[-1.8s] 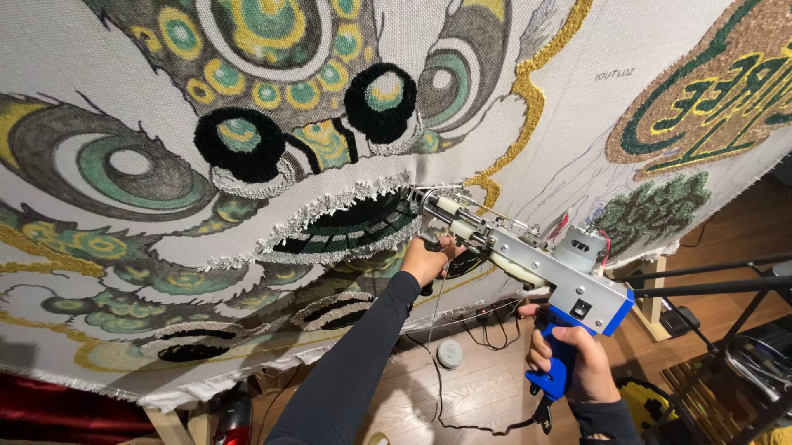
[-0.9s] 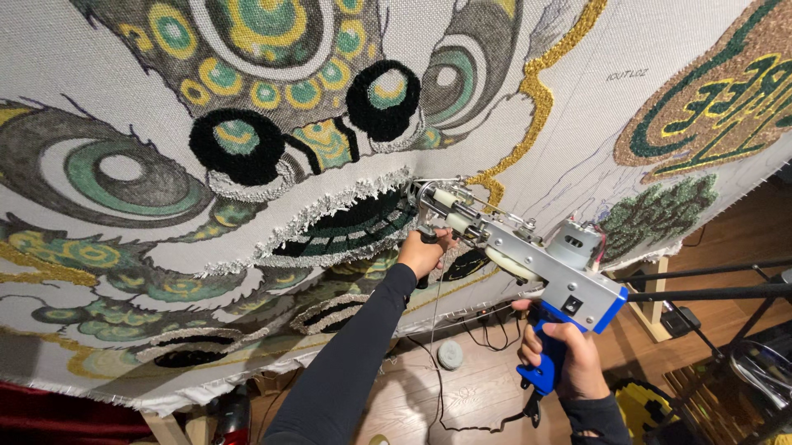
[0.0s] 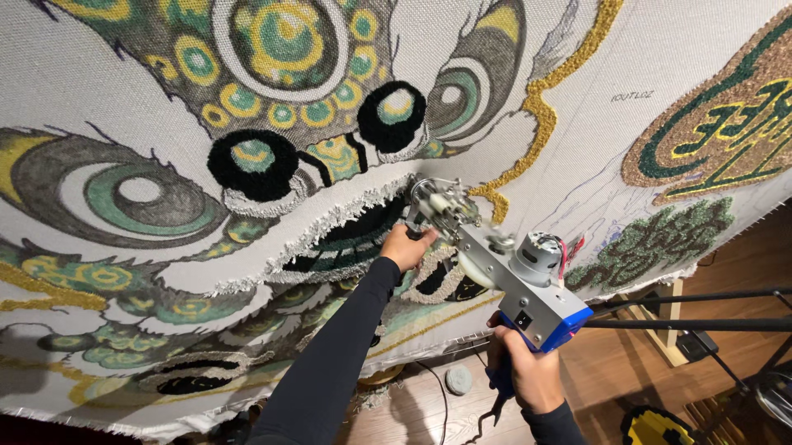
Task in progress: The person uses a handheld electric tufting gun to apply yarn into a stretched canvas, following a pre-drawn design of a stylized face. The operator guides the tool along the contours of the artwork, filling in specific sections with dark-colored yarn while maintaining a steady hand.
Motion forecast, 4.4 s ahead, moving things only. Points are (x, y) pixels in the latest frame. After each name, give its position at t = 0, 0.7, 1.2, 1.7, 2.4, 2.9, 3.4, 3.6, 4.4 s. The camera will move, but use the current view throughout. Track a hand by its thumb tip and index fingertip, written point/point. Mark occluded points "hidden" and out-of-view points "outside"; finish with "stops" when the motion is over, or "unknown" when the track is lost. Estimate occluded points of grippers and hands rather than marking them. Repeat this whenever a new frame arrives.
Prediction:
silver and blue tufting gun: (515, 279) (559, 296) (568, 305) (552, 302) (518, 285) (506, 285) (522, 288) (550, 293) (553, 303)
left hand: (436, 234)/(428, 245) (465, 257)/(463, 255) (472, 269)/(473, 267) (464, 268)/(466, 262) (442, 247)/(442, 247) (433, 236)/(428, 237) (448, 245)/(447, 227) (463, 253)/(461, 243) (465, 271)/(465, 273)
right hand: (502, 329)/(494, 327) (566, 356)/(557, 349) (583, 375)/(552, 346) (563, 366)/(533, 343) (515, 340)/(508, 331) (494, 336)/(486, 327) (525, 347)/(503, 323) (561, 358)/(527, 329) (570, 369)/(539, 343)

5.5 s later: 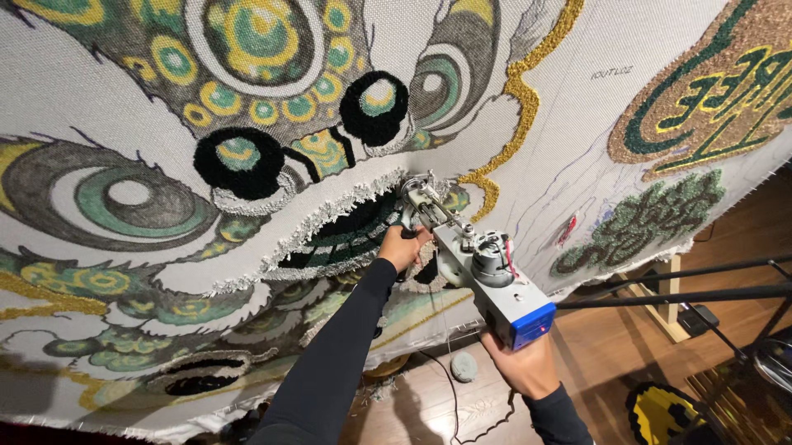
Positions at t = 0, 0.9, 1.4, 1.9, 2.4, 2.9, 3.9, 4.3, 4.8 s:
silver and blue tufting gun: (486, 279) (526, 272) (577, 292) (553, 290) (547, 285) (506, 267) (539, 267) (579, 284) (557, 287)
left hand: (430, 235)/(425, 236) (447, 234)/(441, 221) (477, 251)/(472, 258) (465, 262)/(466, 256) (460, 257)/(462, 252) (442, 236)/(441, 233) (459, 234)/(447, 224) (478, 251)/(475, 243) (470, 261)/(464, 257)
right hand: (487, 335)/(497, 312) (531, 328)/(520, 327) (598, 364)/(559, 332) (571, 356)/(536, 330) (562, 345)/(528, 321) (509, 323)/(500, 304) (548, 327)/(518, 301) (601, 355)/(559, 325) (578, 351)/(542, 327)

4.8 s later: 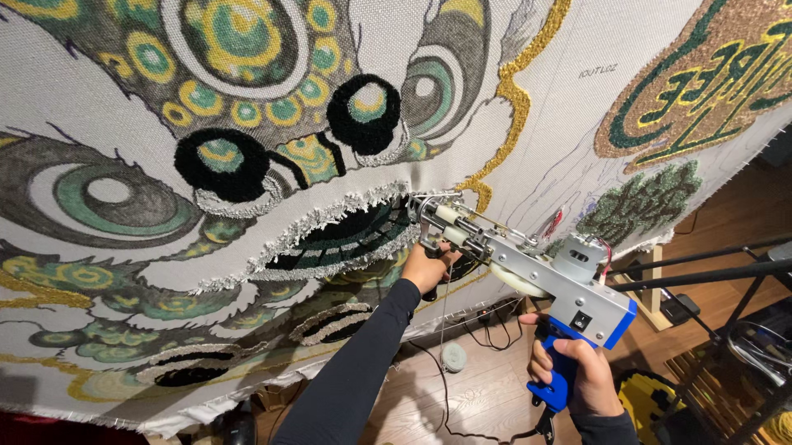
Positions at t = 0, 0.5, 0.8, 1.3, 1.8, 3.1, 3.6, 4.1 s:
silver and blue tufting gun: (542, 279) (533, 273) (502, 259) (491, 261) (509, 260) (553, 286) (547, 281) (545, 280)
left hand: (457, 255)/(451, 251) (451, 249)/(448, 248) (437, 233)/(434, 230) (428, 218)/(423, 219) (438, 228)/(429, 213) (464, 255)/(460, 253) (460, 261)/(449, 264) (458, 257)/(458, 256)
right hand: (561, 343)/(527, 319) (548, 335)/(515, 311) (508, 320)/(490, 298) (491, 315)/(487, 310) (517, 320)/(494, 293) (578, 357)/(537, 327) (570, 348)/(530, 321) (566, 347)/(528, 321)

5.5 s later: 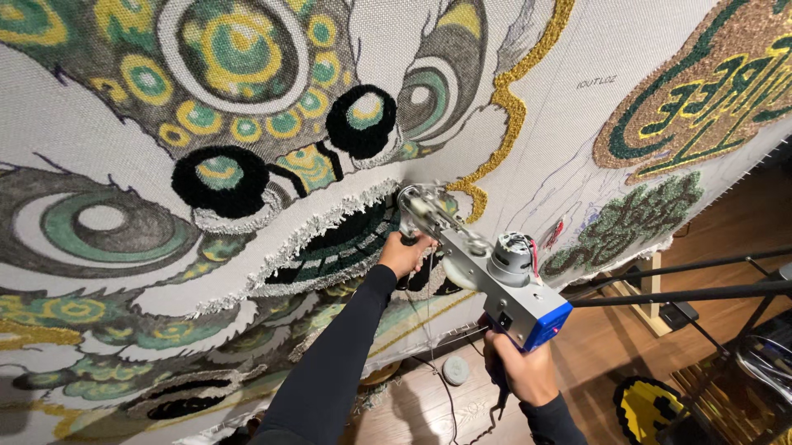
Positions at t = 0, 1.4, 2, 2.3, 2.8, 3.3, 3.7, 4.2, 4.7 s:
silver and blue tufting gun: (490, 279) (565, 302) (555, 303) (556, 302) (560, 303) (548, 294) (500, 280) (506, 276) (549, 283)
left hand: (430, 240)/(428, 244) (470, 269)/(470, 265) (469, 279)/(462, 280) (469, 278)/(459, 280) (471, 282)/(462, 281) (463, 270)/(458, 268) (434, 248)/(434, 240) (436, 235)/(431, 233) (456, 253)/(453, 235)
right hand: (492, 334)/(489, 328) (583, 371)/(543, 340) (570, 373)/(535, 343) (570, 370)/(534, 342) (579, 373)/(540, 344) (562, 358)/(528, 332) (501, 339)/(498, 338) (502, 334)/(489, 322) (560, 351)/(524, 320)

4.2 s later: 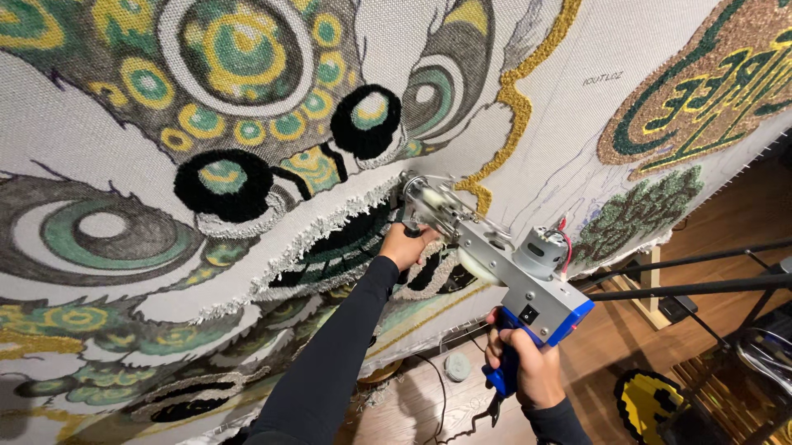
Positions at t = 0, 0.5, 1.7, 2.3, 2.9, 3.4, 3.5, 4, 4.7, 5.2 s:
silver and blue tufting gun: (507, 274) (551, 281) (556, 295) (542, 287) (492, 278) (509, 277) (516, 278) (573, 292) (560, 301) (555, 296)
left hand: (436, 234)/(431, 231) (456, 251)/(453, 233) (469, 273)/(463, 271) (448, 268)/(455, 254) (430, 236)/(432, 246) (435, 235)/(431, 235) (443, 239)/(437, 236) (474, 251)/(469, 254) (467, 271)/(465, 273) (467, 270)/(461, 272)
right hand: (505, 333)/(491, 322) (563, 350)/(526, 319) (575, 367)/(538, 338) (558, 358)/(531, 330) (496, 336)/(493, 335) (507, 338)/(495, 320) (517, 341)/(497, 314) (595, 369)/(552, 332) (581, 378)/(544, 344) (573, 369)/(536, 338)

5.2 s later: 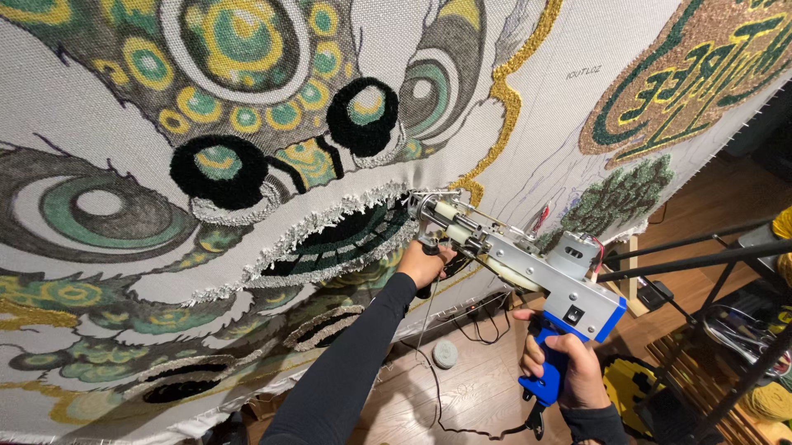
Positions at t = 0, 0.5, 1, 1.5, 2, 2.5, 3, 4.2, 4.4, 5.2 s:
silver and blue tufting gun: (536, 276) (499, 261) (483, 255) (501, 257) (560, 274) (538, 278) (532, 273) (488, 256) (497, 253) (564, 275)
left hand: (452, 254)/(447, 256) (436, 235)/(429, 239) (417, 221)/(416, 221) (432, 221)/(425, 214) (466, 243)/(462, 242) (457, 255)/(452, 262) (451, 252)/(447, 257) (421, 213)/(407, 224) (425, 215)/(422, 218) (472, 241)/(467, 240)
right hand: (552, 341)/(518, 315) (503, 319)/(490, 304) (483, 313)/(473, 308) (504, 313)/(490, 295) (578, 347)/(542, 315) (555, 348)/(525, 318) (547, 340)/(518, 312) (481, 309)/(470, 299) (492, 311)/(476, 292) (586, 350)/(548, 317)

